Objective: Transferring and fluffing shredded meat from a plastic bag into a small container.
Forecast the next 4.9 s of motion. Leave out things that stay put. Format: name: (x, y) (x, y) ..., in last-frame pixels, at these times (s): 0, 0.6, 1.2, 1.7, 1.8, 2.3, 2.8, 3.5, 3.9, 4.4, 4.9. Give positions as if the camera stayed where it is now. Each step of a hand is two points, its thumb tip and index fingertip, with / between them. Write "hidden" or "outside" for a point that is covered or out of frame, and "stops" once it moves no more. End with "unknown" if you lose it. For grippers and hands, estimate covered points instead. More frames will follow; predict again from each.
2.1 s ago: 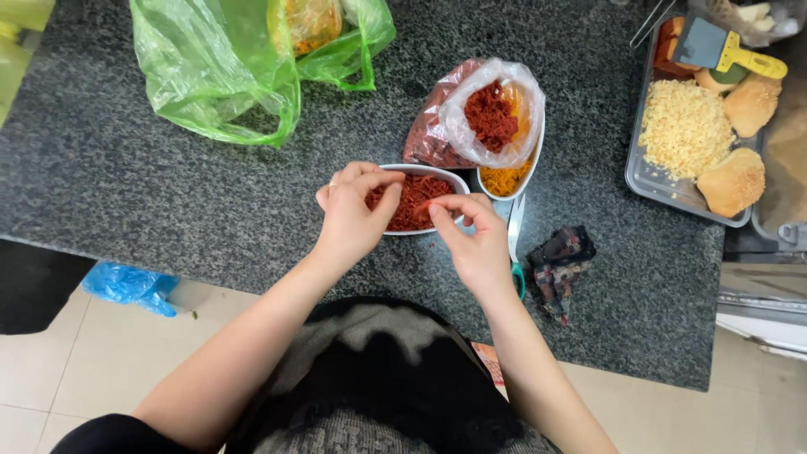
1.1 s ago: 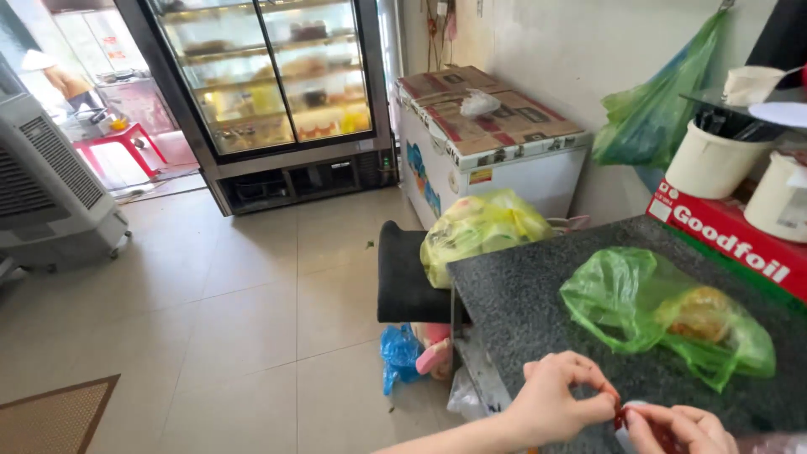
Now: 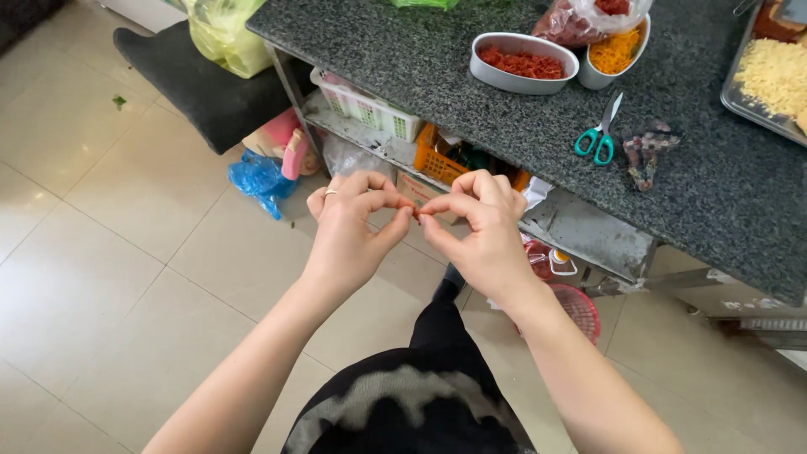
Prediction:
strip of red shredded meat: (416, 214) (458, 120) (487, 67) (504, 55) (504, 58) (498, 43) (497, 45) (501, 38) (498, 37) (505, 50) (526, 55)
left hand: (411, 212)/(412, 211) (455, 117)/(457, 115) (483, 61)/(487, 61) (480, 42)/(485, 42) (481, 43)/(484, 42) (493, 42)/(496, 41) (496, 41)/(496, 37) (497, 42)/(496, 38) (500, 36)/(495, 30) (483, 39)/(487, 34) (478, 43)/(483, 38)
right hand: (421, 217)/(426, 212) (459, 119)/(463, 117) (485, 78)/(488, 73) (527, 69)/(522, 68) (529, 72)/(526, 70) (499, 50)/(497, 48) (498, 53)/(496, 53) (503, 44)/(501, 39) (500, 49)/(499, 44) (527, 57)/(526, 57) (542, 55)/(541, 57)

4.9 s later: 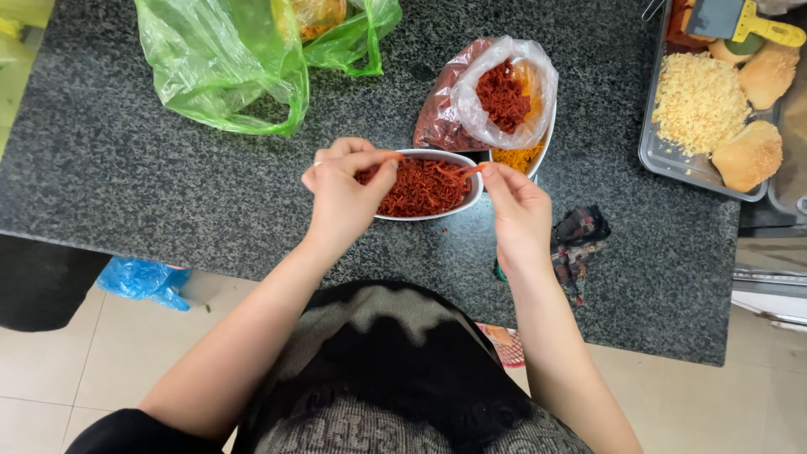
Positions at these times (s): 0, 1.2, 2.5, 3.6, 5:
strip of red shredded meat: (462, 173) (435, 178) (432, 168) (426, 171) (433, 181)
left hand: (395, 167)/(400, 159) (430, 186)/(431, 180) (426, 180)/(428, 174) (420, 177)/(422, 171) (430, 184)/(426, 180)
right hand: (482, 170)/(480, 164) (440, 182)/(438, 176) (444, 182)/(446, 178) (449, 188)/(459, 181) (439, 186)/(437, 183)

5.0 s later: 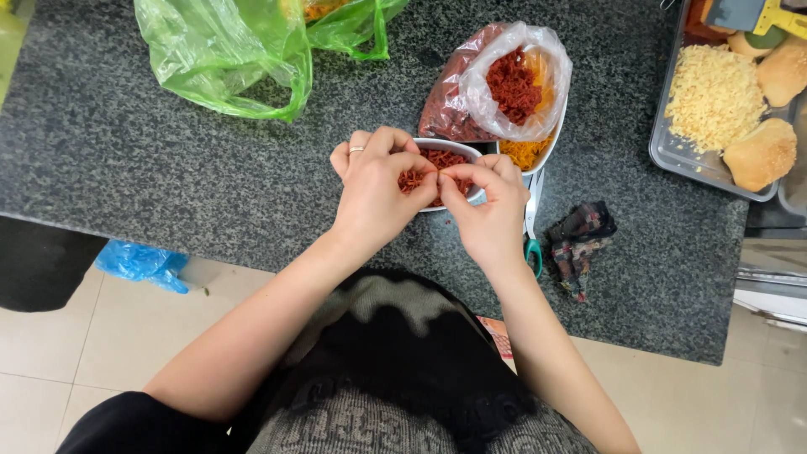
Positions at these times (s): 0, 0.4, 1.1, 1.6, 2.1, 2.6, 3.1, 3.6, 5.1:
strip of red shredded meat: (439, 174) (434, 168) (428, 174) (423, 168) (449, 176) (472, 190) hidden hidden hidden
left hand: (436, 176)/(432, 172) (421, 169)/(421, 171) (426, 179)/(423, 178) (413, 172)/(416, 162) (441, 180)/(440, 173) (466, 192)/(470, 190) (398, 174)/(403, 176) (406, 182)/(394, 179) (385, 185)/(384, 182)
right hand: (445, 179)/(444, 176) (454, 175)/(454, 170) (432, 183)/(433, 177) (446, 187)/(449, 177) (450, 186)/(451, 180) (478, 185)/(470, 178) (472, 167)/(469, 171) (438, 182)/(435, 175) (541, 108)/(541, 101)

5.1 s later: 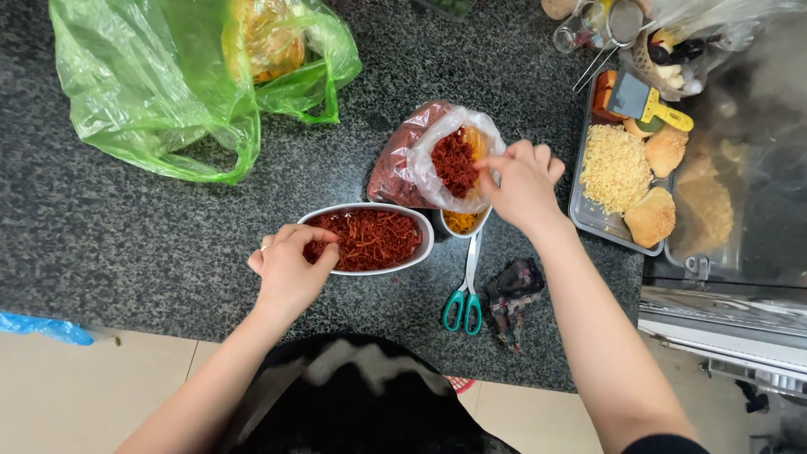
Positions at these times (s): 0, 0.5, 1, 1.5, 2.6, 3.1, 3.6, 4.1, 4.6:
left hand: (336, 249)/(334, 245) (347, 250)/(345, 243) (339, 259)/(339, 255) (384, 239)/(383, 233) (451, 174)/(445, 172) (438, 171)/(435, 169) (439, 174)/(436, 170) (435, 176)/(434, 172) (442, 171)/(435, 167)
right hand: (480, 177)/(481, 170) (471, 186)/(476, 173) (478, 149)/(483, 144) (484, 158)/(484, 160) (476, 157)/(475, 160) (468, 164)/(484, 150) (452, 175)/(450, 172) (471, 166)/(468, 163) (468, 175)/(468, 171)

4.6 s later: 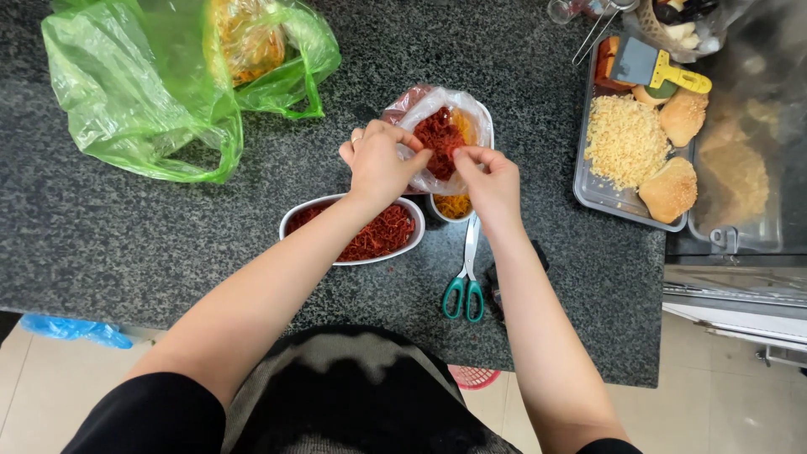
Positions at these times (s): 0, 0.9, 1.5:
small clump of red shredded meat: (449, 154) (464, 166) (422, 188)
left hand: (426, 154)/(419, 151) (426, 152)/(425, 146) (408, 186)/(404, 185)
right hand: (453, 157)/(454, 153) (461, 164)/(462, 162) (430, 196)/(433, 188)

